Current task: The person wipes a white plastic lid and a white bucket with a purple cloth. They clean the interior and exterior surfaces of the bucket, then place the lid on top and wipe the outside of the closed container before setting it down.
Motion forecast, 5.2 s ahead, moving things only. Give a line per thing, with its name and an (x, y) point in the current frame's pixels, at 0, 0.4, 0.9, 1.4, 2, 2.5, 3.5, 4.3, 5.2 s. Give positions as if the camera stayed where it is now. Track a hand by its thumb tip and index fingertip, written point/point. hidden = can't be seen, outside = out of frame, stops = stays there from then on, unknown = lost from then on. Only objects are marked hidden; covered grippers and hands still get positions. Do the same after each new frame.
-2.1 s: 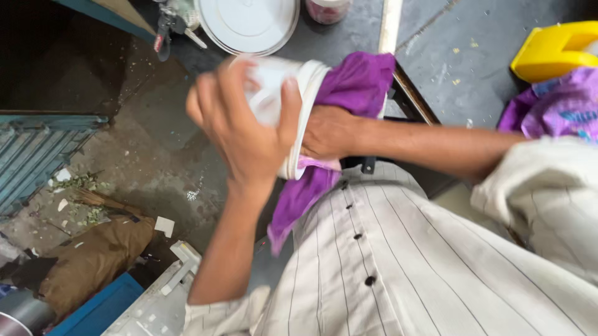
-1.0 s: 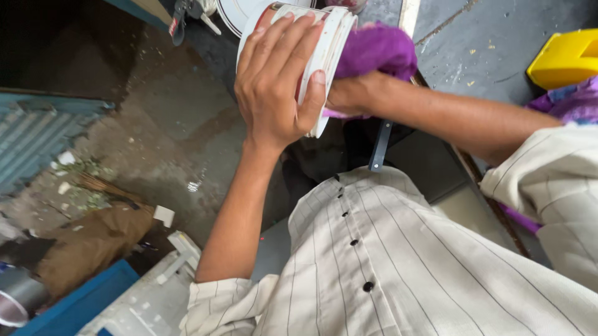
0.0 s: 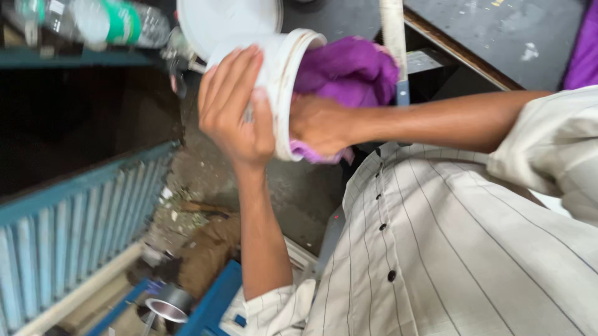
white plastic bucket: (263, 86) (268, 70) (314, 46) (289, 81) (232, 104) (235, 144) (249, 168) (255, 176) (255, 157)
purple and pink wiping cloth: (344, 79) (325, 129) (354, 100) (360, 110) (295, 104) (314, 131) (343, 124) (332, 141) (333, 128)
left hand: (257, 91)/(256, 55) (271, 122)/(253, 113) (295, 48)/(303, 8) (240, 126)/(287, 55) (291, 132)/(238, 114) (264, 158)/(235, 134) (277, 174)/(272, 186) (284, 190)/(276, 201) (289, 179)/(280, 193)
right hand: (296, 151)/(285, 137) (280, 127)/(268, 107) (298, 120)/(280, 113) (326, 75)/(317, 51) (293, 139)/(260, 139) (278, 83)/(266, 70) (305, 83)/(306, 72) (306, 100)/(300, 88) (303, 87)/(298, 72)

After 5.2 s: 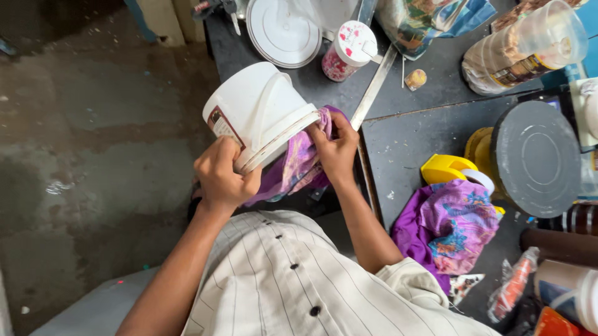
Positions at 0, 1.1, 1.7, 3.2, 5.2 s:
white plastic bucket: (258, 116) (262, 95) (266, 80) (304, 82) (314, 57)
purple and pink wiping cloth: (297, 161) (313, 158) (351, 168) (346, 156) (387, 159)
left hand: (256, 155)/(239, 157) (229, 108)/(210, 113) (229, 82)/(215, 98) (282, 83)/(269, 101) (296, 120)/(284, 118)
right hand: (313, 121)/(319, 112) (320, 124)/(317, 115) (406, 150)/(390, 121) (296, 119)/(301, 113) unknown

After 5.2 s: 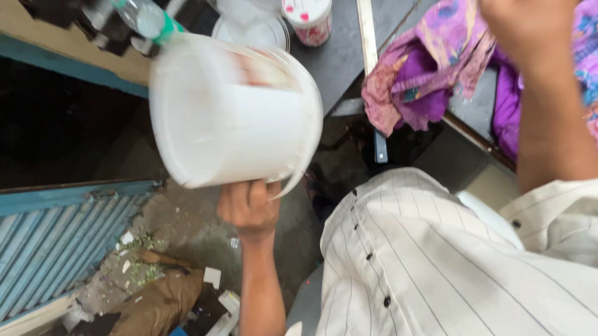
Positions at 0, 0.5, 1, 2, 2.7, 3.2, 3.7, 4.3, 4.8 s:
white plastic bucket: (234, 112) (274, 139) (248, 135) (248, 156) (268, 155) (280, 158) (287, 165) (258, 154) (269, 153)
white round plastic lid: (250, 30) (250, 30) (250, 30) outside (403, 60) (318, 109) (308, 134) (315, 147) (275, 132)
left hand: (271, 168)/(259, 179) (236, 145)/(234, 163) (225, 175)/(241, 179) (270, 194)/(268, 198) (314, 193)/(283, 209) (272, 186)/(273, 180) (268, 193)/(272, 191) (291, 187)/(252, 191) (230, 152)/(236, 177)

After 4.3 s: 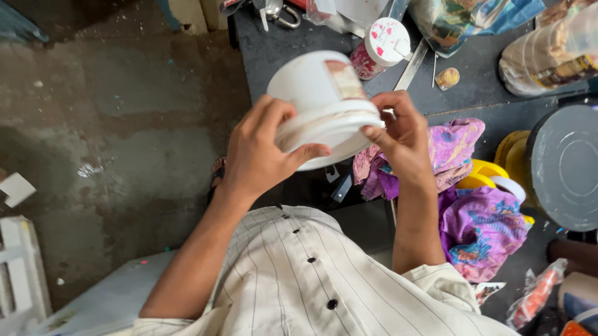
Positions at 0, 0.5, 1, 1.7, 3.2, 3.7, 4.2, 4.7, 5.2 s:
white plastic bucket: (320, 103) (311, 111) (306, 82) (308, 78) (310, 91) (318, 75) (316, 79) (316, 75) (318, 69)
white round plastic lid: (335, 142) (307, 102) (305, 67) (322, 67) (345, 62) (336, 54) (325, 59) (325, 57) (314, 54)
left hand: (325, 151)/(288, 124) (286, 77)/(263, 101) (276, 48)/(263, 78) (249, 67)/(262, 78) (256, 67)/(273, 87) (257, 49)/(273, 79) (257, 49)/(272, 81) (261, 47)/(277, 70) (262, 44)/(281, 74)
right hand: (362, 125)/(372, 104) (436, 4)/(443, 8) unknown

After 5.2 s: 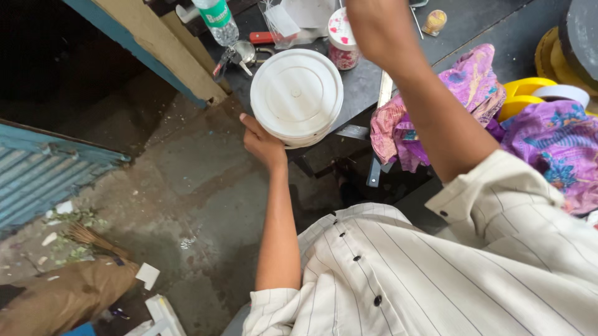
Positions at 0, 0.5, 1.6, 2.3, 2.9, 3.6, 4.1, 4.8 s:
white plastic bucket: (297, 106) (301, 107) (309, 112) (304, 128) (306, 127) (303, 125) (298, 122) (297, 124)
white round plastic lid: (296, 92) (300, 96) (283, 150) (270, 136) (272, 135) (271, 133) (265, 132) (264, 134)
left hand: (245, 115)/(273, 125) (250, 109)/(270, 113) (269, 130)/(263, 130) (293, 142)/(255, 111) (297, 143)/(258, 112) (305, 152)/(262, 122) stops
right hand: (353, 11)/(352, 4) (302, 64)/(315, 58) (427, 100)/(433, 107) (453, 89)/(495, 74) (442, 92)/(455, 83) (304, 153)/(306, 145) (311, 151)/(305, 151) (313, 152)/(310, 150)

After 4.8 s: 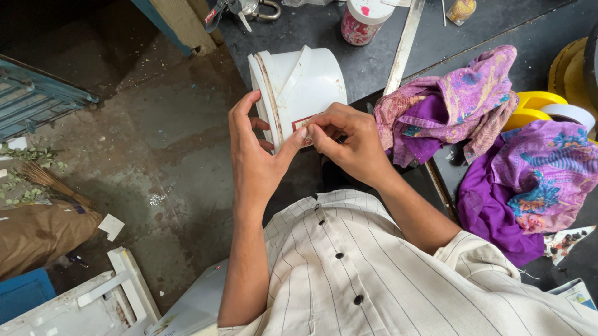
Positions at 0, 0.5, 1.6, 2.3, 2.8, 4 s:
white plastic bucket: (301, 95) (306, 89) (313, 83) (302, 71) (303, 85) (302, 78)
white round plastic lid: (261, 101) (266, 95) (277, 69) (271, 74) (267, 93) (280, 120)
purple and pink wiping cloth: (447, 107) (447, 107) (468, 104) (369, 82) (358, 107) (332, 121)
left hand: (304, 131)/(257, 91) (305, 115)/(260, 72) (274, 63)/(258, 55) (259, 68)/(251, 57) (246, 75)/(253, 68) (263, 37)/(269, 62)
right hand: (313, 130)/(309, 127) (327, 126)/(320, 128) (527, 87)/(545, 90) (314, 74)/(306, 42) (314, 124)/(298, 102) (296, 110)/(289, 87)

